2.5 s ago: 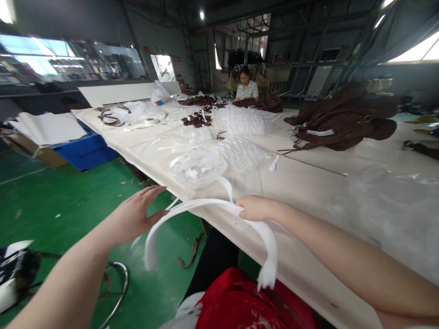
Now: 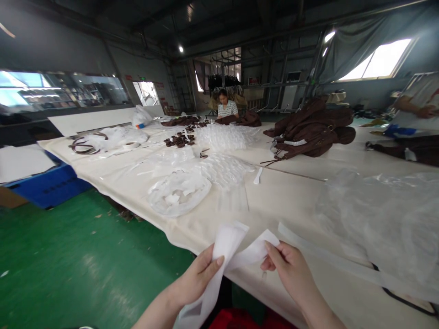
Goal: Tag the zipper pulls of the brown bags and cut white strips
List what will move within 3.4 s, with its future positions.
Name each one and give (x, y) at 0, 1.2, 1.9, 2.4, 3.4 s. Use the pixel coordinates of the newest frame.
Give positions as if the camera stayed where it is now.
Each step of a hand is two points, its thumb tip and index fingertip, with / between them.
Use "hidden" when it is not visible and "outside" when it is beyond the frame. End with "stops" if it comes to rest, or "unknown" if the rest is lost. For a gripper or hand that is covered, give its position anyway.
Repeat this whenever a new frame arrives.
bundle of white strips: (213, 279) (236, 289) (244, 286) (232, 262) (134, 245)
left hand: (226, 258)/(232, 248) (252, 272)/(250, 270) (258, 284)/(258, 276) (234, 260)/(235, 253) (138, 273)/(144, 260)
right hand: (264, 241)/(263, 261) (263, 249)/(263, 265) (271, 253)/(270, 269) (243, 248)/(238, 244) (162, 220)/(160, 215)

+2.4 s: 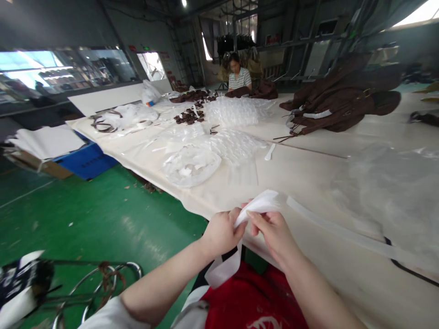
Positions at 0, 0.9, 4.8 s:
bundle of white strips: (239, 224) (151, 202) hidden
left hand: (241, 224)/(242, 218) (159, 225)/(162, 217) unknown
right hand: (250, 212)/(245, 210) (170, 176)/(168, 172) unknown

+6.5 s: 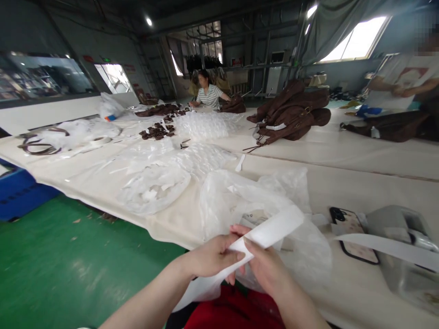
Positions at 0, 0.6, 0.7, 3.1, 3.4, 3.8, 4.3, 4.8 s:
bundle of white strips: (233, 256) (223, 258) (226, 254) (214, 255) (206, 259) (204, 257) (199, 261) (197, 266)
red-handled scissors: hidden hidden hidden hidden (256, 262) (232, 281) (225, 288) (216, 299)
left hand: (247, 255)/(247, 261) (225, 253)/(230, 260) (223, 256)/(228, 266) (217, 255)/(211, 267) (204, 263)/(198, 277) (206, 253)/(205, 264) (203, 258)/(202, 269) (194, 274)/(193, 284)
right hand: (248, 241)/(238, 229) (239, 227)/(236, 231) (235, 228)/(233, 232) unknown

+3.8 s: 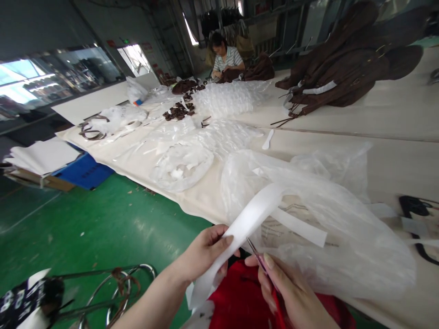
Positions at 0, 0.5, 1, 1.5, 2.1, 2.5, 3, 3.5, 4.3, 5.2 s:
bundle of white strips: (232, 239) (228, 243) (225, 247) (225, 251) (228, 249) (230, 247) (226, 241) (232, 245) (235, 248) (236, 255)
red-handled scissors: (264, 268) (256, 273) (246, 281) (249, 281) (251, 277) (249, 273) (255, 268) (249, 267) (251, 266) (253, 265)
left hand: (235, 237)/(233, 245) (231, 241)/(230, 250) (223, 255)/(222, 262) (226, 258)/(225, 265) (230, 259)/(231, 243) (230, 257)/(230, 237) (225, 248)/(226, 247) (228, 253)/(230, 248) (233, 255)/(237, 254) (242, 261)/(242, 260)
right hand: (268, 254)/(252, 263) (256, 260)/(245, 281) (246, 267)/(236, 287) (249, 271)/(239, 289) (251, 272)/(242, 284) (252, 275)/(245, 286) (257, 270)/(245, 277) (251, 268)/(238, 268) (255, 266)/(244, 277) (256, 267)/(249, 282)

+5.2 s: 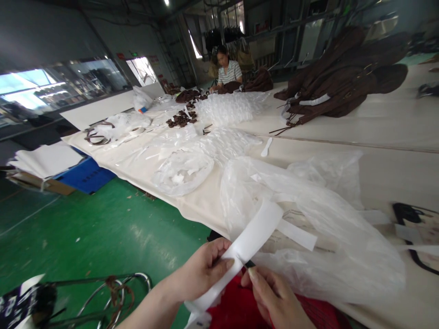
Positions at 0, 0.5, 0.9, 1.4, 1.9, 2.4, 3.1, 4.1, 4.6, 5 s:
red-handled scissors: (250, 270) (255, 268) (257, 266) (257, 264) (255, 260) (255, 261) (279, 252) (256, 264) (255, 263) (245, 260)
left hand: (239, 263)/(239, 263) (244, 258)/(243, 260) (249, 260)/(247, 264) (250, 262)/(251, 265) (248, 261)/(250, 263) (248, 263)/(249, 263) (242, 248)/(244, 230) (237, 249)/(235, 244) (242, 251)/(242, 248) (234, 254)/(232, 259)
right hand: (253, 271)/(246, 287) (258, 268)/(254, 288) (259, 263)/(250, 282) (259, 262)/(256, 286) (257, 257)/(253, 281) (257, 257)/(256, 283) (279, 241)/(269, 259) (261, 259)/(251, 283) (258, 262)/(251, 283) (250, 261)/(242, 286)

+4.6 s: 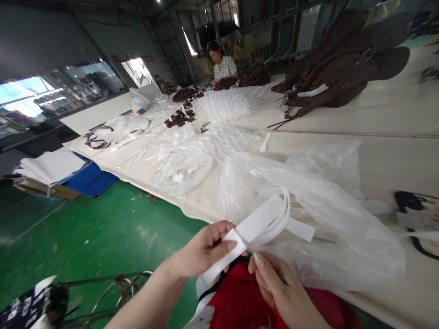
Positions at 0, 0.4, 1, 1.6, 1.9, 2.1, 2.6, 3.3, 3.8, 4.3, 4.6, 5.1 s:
bundle of white strips: (228, 249) (224, 252) (213, 258) (219, 256) (222, 258) (222, 257) (223, 257) (221, 257) (210, 245) (211, 259) (213, 256) (205, 263)
red-handled scissors: (254, 256) (245, 254) (233, 259) (242, 257) (243, 256) (244, 257) (247, 257) (250, 244) (254, 251) (244, 253) (241, 252) (226, 260)
left hand: (240, 245)/(241, 241) (233, 248)/(232, 253) (222, 253)/(222, 256) (229, 254)/(233, 250) (232, 255)/(235, 254) (233, 254)/(236, 255) (233, 254)/(239, 252) (240, 248)/(244, 246) (223, 233)/(223, 227) (227, 246)/(228, 242) (227, 248)/(232, 248) (213, 259)/(218, 261)
right hand: (257, 255)/(252, 275) (249, 254)/(243, 279) (237, 256)/(236, 278) (247, 258)/(243, 280) (246, 257)/(245, 279) (248, 256)/(248, 280) (252, 257)/(248, 280) (253, 237)/(254, 261) (258, 245)/(253, 268) (249, 250)/(243, 273) (246, 250)/(244, 273) (230, 257)/(232, 282)

